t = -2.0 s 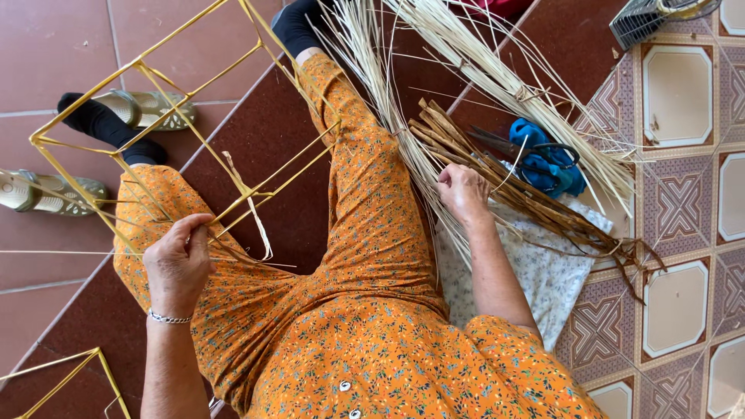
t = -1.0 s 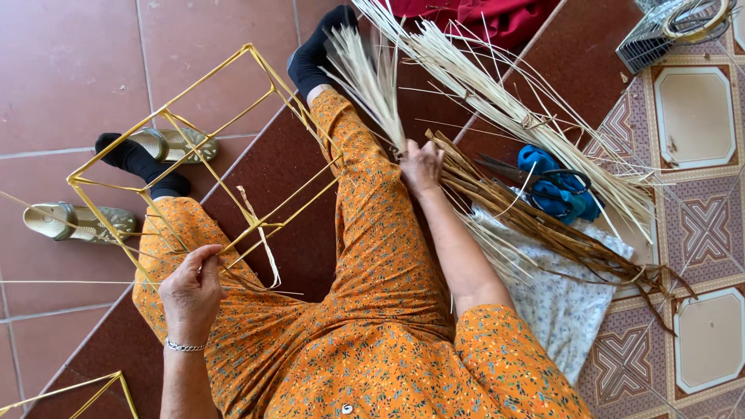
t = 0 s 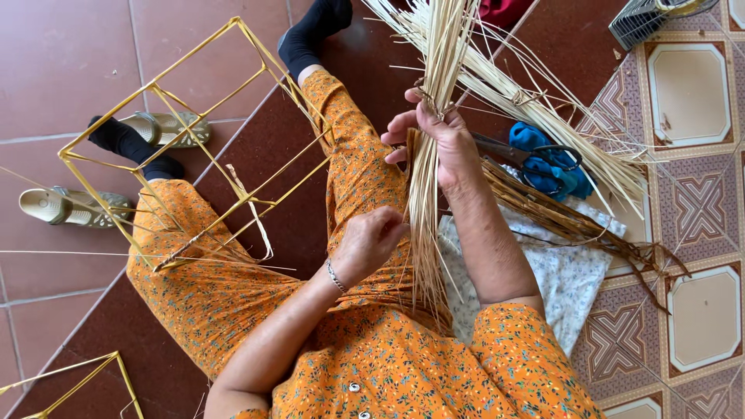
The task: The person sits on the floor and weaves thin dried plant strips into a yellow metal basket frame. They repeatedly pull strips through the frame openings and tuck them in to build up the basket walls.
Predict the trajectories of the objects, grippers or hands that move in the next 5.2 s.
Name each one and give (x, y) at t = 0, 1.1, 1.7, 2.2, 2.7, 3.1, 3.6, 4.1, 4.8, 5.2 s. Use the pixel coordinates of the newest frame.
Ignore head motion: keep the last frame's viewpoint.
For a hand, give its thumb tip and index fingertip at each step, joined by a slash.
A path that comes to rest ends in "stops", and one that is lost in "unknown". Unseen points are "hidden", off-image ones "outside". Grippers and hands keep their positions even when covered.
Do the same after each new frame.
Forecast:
tied bundle of pale strips: (433, 128) (564, 156) (502, 158) (472, 181) stops
flat tan binding strip: (254, 214) (254, 214) (254, 214) (226, 203) (224, 222) (223, 221) (169, 257) (150, 197) (137, 172) (209, 258)
single thin pale strip: hidden (233, 172) outside (122, 212) (172, 192) (163, 206) (158, 202) (156, 202) (187, 187) (186, 222)
left hand: (408, 226)/(401, 223) (264, 201)/(263, 197) (93, 223)/(73, 235) (182, 204)/(171, 212) (199, 209)/(201, 215) (200, 218)/(202, 225) (210, 224)/(202, 222) (222, 225)/(216, 213) (225, 224)/(224, 227) (224, 226)/(223, 224)
right hand: (424, 103)/(409, 91) (554, 175)/(558, 180) (476, 164)/(482, 160) (248, 244)/(250, 235) (261, 229)/(262, 226) (261, 231)/(271, 231) (227, 236)/(249, 251) (162, 140)/(157, 160) (240, 245)/(246, 236) (239, 259)/(238, 248)

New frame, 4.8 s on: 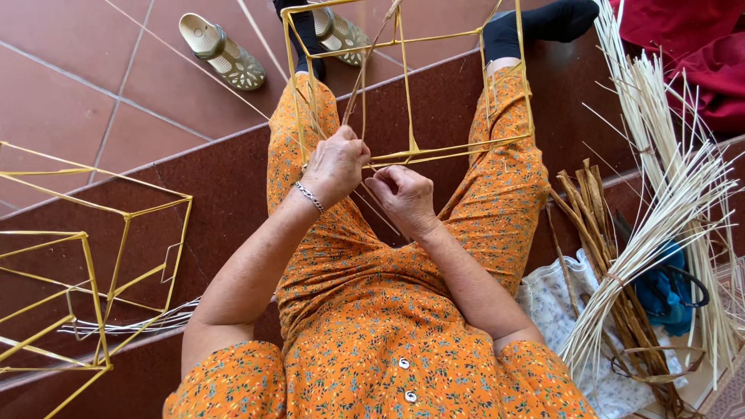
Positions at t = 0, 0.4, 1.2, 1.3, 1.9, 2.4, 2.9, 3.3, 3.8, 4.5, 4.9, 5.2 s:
yellow wire basket frame: (407, 76) (405, 77) (408, 77) (406, 79) (404, 78) (401, 73) (404, 72) (400, 72) (398, 74) (398, 68) stops
flat tan binding strip: (363, 70) (358, 179) (379, 174) (380, 179) (372, 191) (363, 186) (449, 121) (377, 135) (373, 95) (410, 156) (375, 131) (385, 158)
single thin pale strip: (363, 105) (342, 132) (337, 120) (336, 122) (341, 118) (335, 113) (342, 110) (357, 107) (354, 109) (363, 101) (371, 102) (357, 102)
left hand: (367, 156)/(364, 157) (367, 157)/(366, 154) (358, 158)/(374, 142) (353, 158)/(373, 142) (364, 155)/(363, 156) (353, 169)/(375, 152) (369, 162)/(362, 148) (368, 162)/(370, 154) (366, 171)/(367, 170) (369, 156)/(369, 142) (368, 162)/(372, 158) (363, 163)/(368, 158)
right hand: (370, 182)/(377, 178) (356, 192)/(359, 182) (362, 195)/(362, 192) (375, 197)/(373, 194) (358, 204)/(357, 197) (347, 206)/(341, 202) (407, 111)/(418, 116) (372, 107)/(376, 92) (374, 187)/(379, 166) (415, 63)/(398, 83) (407, 130)/(396, 150) (374, 191)/(378, 184)

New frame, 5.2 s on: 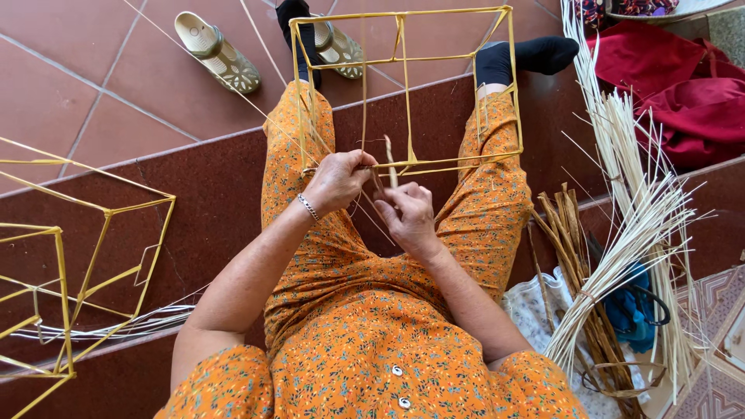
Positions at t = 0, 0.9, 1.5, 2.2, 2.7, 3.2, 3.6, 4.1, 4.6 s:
yellow wire basket frame: (405, 90) (405, 91) (414, 99) (412, 96) (416, 96) (440, 100) (440, 100) (440, 100) (426, 92)
tied bundle of pale strips: (594, 291) (594, 291) (594, 291) (594, 291) (614, 279) (593, 300) stops
flat tan binding strip: (391, 172) (412, 156) (395, 169) (436, 207) (436, 207) (436, 207) (436, 207) (415, 190) (447, 193)
single thin pale strip: hidden hidden hidden hidden hidden (513, 119) (312, 110) (372, 86) (376, 101)
left hand: (366, 175)/(370, 171) (375, 171)/(376, 162) (380, 174)/(379, 177) (375, 168)/(369, 151) (375, 165)/(370, 142) (456, 249)/(475, 215) (357, 149)/(359, 142) (390, 105)/(385, 100) (392, 142)/(389, 141)
right hand: (375, 203)/(379, 196) (410, 88)/(393, 104) (388, 192)/(390, 184) (493, 227)/(489, 229) (594, 252)/(595, 257) (525, 156)/(535, 142) (489, 136)/(474, 150) (401, 214)/(407, 217) (435, 164)/(425, 173)

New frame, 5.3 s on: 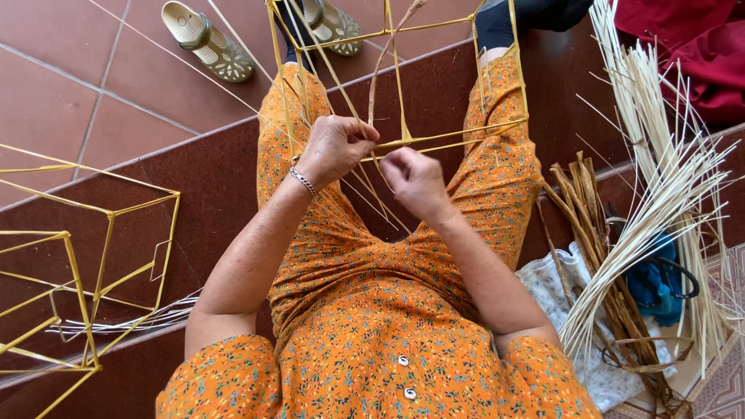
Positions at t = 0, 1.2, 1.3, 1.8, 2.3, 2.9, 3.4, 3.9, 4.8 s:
yellow wire basket frame: (396, 68) (396, 67) (394, 65) (397, 62) (392, 67) (393, 66) (393, 67) (390, 73) (392, 85)
flat tan binding strip: (378, 70) (372, 164) (375, 166) (447, 150) (422, 95) (394, 178) (422, 147) (417, 222) (407, 189)
left hand: (372, 145)/(375, 139) (369, 145)/(375, 133) (364, 150)/(378, 126) (376, 149)/(370, 139) (370, 150)/(375, 150) (372, 154)/(374, 127) (379, 154)/(373, 136) (378, 157)/(380, 153) (366, 162)/(387, 148)
right hand: (382, 163)/(382, 162) (357, 178)/(359, 179) (366, 179)/(366, 177) (395, 143)/(412, 150) (381, 117)/(390, 106) (399, 177)/(398, 185) (429, 96)/(412, 111) (409, 107)/(400, 123) (408, 202)/(417, 203)

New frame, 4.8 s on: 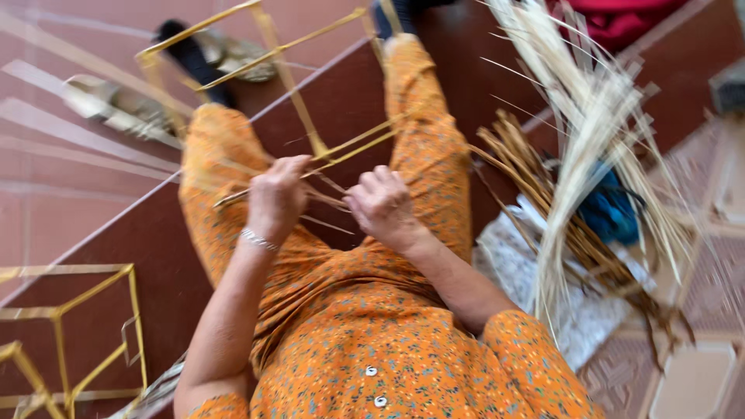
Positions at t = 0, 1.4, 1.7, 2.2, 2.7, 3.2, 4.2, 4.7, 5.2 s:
yellow wire basket frame: (285, 93) (317, 69) (301, 78) (301, 78) (301, 78) (291, 74) (296, 71) (293, 67) (292, 64)
tied bundle of pale strips: (565, 204) (581, 189) (561, 196) (562, 188) (553, 190) stops
flat tan binding strip: (338, 190) (357, 189) (357, 189) (357, 189) (357, 189) (339, 173) (296, 71) (320, 160) (316, 157)
single thin pale strip: hidden hidden (393, 127) (183, 138) (212, 101) (255, 94) (265, 107) (275, 104) (263, 110)
left hand: (292, 174)/(307, 154) (352, 174)/(351, 155) (440, 235)/(441, 222) (206, 137)/(216, 133) (270, 110)/(268, 91) (289, 121)/(289, 126) (308, 148)/(310, 140) (308, 150)/(306, 151) (305, 162)/(307, 144)
right hand: (345, 201)/(355, 199) (576, 169)/(579, 175) (415, 193)/(424, 189) (502, 218)/(533, 189) (423, 200)/(426, 189) (347, 186)/(356, 188) (313, 166)/(313, 161) (315, 165)/(319, 164) (312, 170)/(311, 170)

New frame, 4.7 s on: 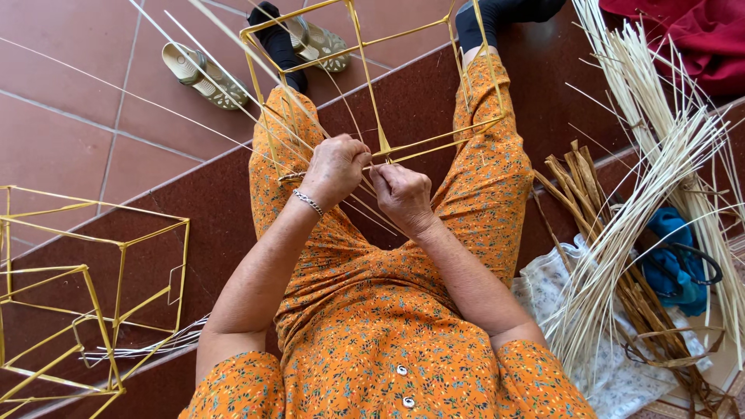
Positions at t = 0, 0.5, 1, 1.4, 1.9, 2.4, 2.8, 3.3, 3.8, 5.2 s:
flat tan binding strip: (378, 165) (375, 162) (376, 159) (425, 123) (378, 137) (390, 156) (408, 101) (391, 155) (390, 159) (397, 168)
single thin pale strip: (347, 107) (336, 111) (332, 102) (335, 104) (337, 102) (338, 100) (355, 92) (352, 102) (336, 104) (339, 113)
left hand: (369, 154)/(367, 155) (365, 165)/(369, 149) (374, 157)/(368, 140) (371, 151)/(365, 142) (371, 156)/(372, 151) (374, 149)/(364, 132) (375, 152)/(368, 140) (374, 158)/(376, 165) (356, 156)/(342, 141) (381, 160)/(387, 138)
right hand: (373, 169)/(376, 169) (370, 173)/(368, 173) (375, 162)/(376, 159) (377, 121)/(391, 116) (379, 114)/(386, 108) (392, 164)/(394, 161) (366, 113)/(374, 111) (389, 136)/(395, 141) (398, 164)/(404, 159) (402, 180)/(403, 176)

